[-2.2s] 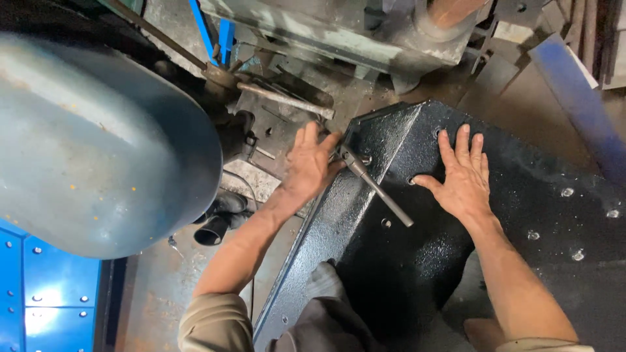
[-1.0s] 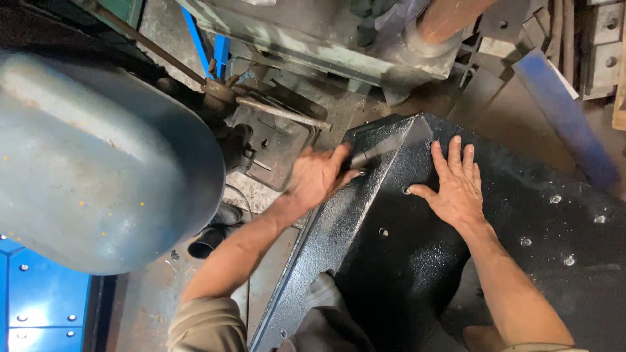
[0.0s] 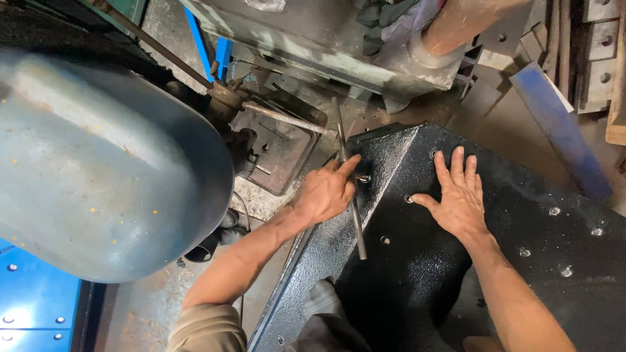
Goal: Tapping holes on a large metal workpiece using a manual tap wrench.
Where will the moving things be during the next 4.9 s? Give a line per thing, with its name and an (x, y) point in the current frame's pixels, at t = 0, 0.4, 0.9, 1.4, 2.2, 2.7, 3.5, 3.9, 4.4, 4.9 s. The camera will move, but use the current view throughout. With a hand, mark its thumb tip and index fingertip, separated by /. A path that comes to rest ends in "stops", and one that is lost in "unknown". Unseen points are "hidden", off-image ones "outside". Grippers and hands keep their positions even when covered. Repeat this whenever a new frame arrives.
metal tap wrench with tap: (347, 176) (351, 181) (345, 160) (333, 165) (371, 245) (407, 254) (402, 242) (385, 239) (397, 268) (388, 261)
left hand: (351, 179)/(355, 153) (346, 178)/(353, 165) (352, 167)/(342, 161) (345, 165)/(339, 169) (359, 262)/(359, 245) (388, 255)/(396, 241) (421, 248)/(392, 232) (390, 250)/(384, 235) (391, 259)/(403, 255) (376, 247)/(349, 225)
right hand: (413, 199)/(440, 153) (414, 199)/(441, 153) (414, 198)/(440, 151) (413, 197)/(439, 151) (452, 196)/(451, 183) (448, 281)/(454, 266) (413, 305)/(419, 287) (444, 279)/(458, 255) (419, 282)/(420, 277) (420, 288)/(413, 286)

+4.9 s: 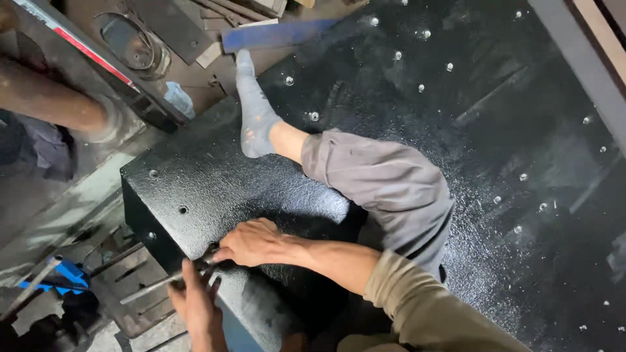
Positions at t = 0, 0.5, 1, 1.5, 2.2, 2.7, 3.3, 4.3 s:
metal tap wrench with tap: (201, 266) (195, 264) (206, 236) (213, 246) (192, 250) (203, 240) (196, 255) (204, 255)
left hand: (186, 268)/(170, 276) (195, 254)/(166, 256) (221, 247)/(195, 229) (211, 258)/(210, 238) (206, 239)/(179, 243) (203, 244)/(197, 235) (184, 264)/(145, 264) (198, 265)/(187, 228)
right hand: (214, 259)/(230, 257) (220, 279)/(226, 277) (214, 223)/(196, 206) (227, 233)/(236, 224) (226, 301)/(235, 304) (214, 229)/(208, 219) (232, 260)/(238, 252) (233, 251)/(246, 244)

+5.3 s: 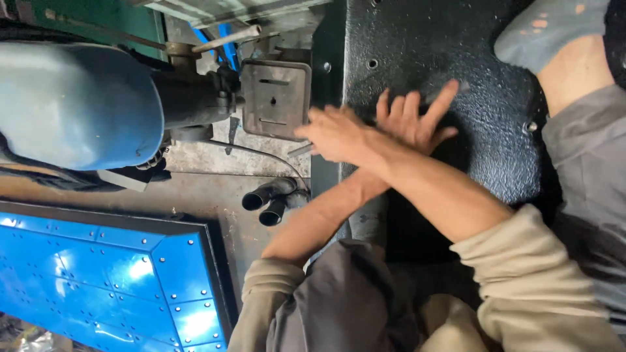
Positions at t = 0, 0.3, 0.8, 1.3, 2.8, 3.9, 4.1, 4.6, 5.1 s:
metal tap wrench with tap: (360, 132) (364, 129) (369, 133) (364, 119) (358, 126) (360, 128) (360, 128) (356, 123) (353, 132)
left hand: (448, 131)/(454, 85) (388, 215)/(382, 202) (412, 61)/(383, 53) (307, 157)/(301, 139) (294, 162)/(287, 148) (419, 48)/(406, 33) (445, 193)/(434, 187) (431, 193)/(432, 183) (295, 70)/(296, 78)
right hand: (315, 152)/(301, 136) (353, 75)/(346, 17) (369, 220)/(361, 226) (511, 138)/(518, 120) (441, 161)/(478, 130) (440, 163)/(476, 134) (447, 164)/(479, 133) (450, 162)/(476, 133) (448, 162)/(473, 134)

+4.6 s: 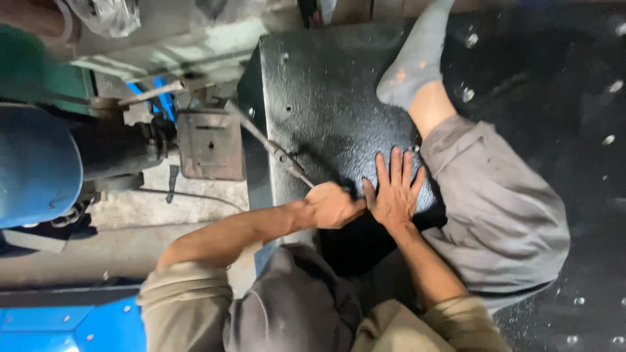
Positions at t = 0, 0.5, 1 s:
left hand: (354, 211)/(354, 202) (220, 116)/(222, 123) (341, 99)/(330, 81)

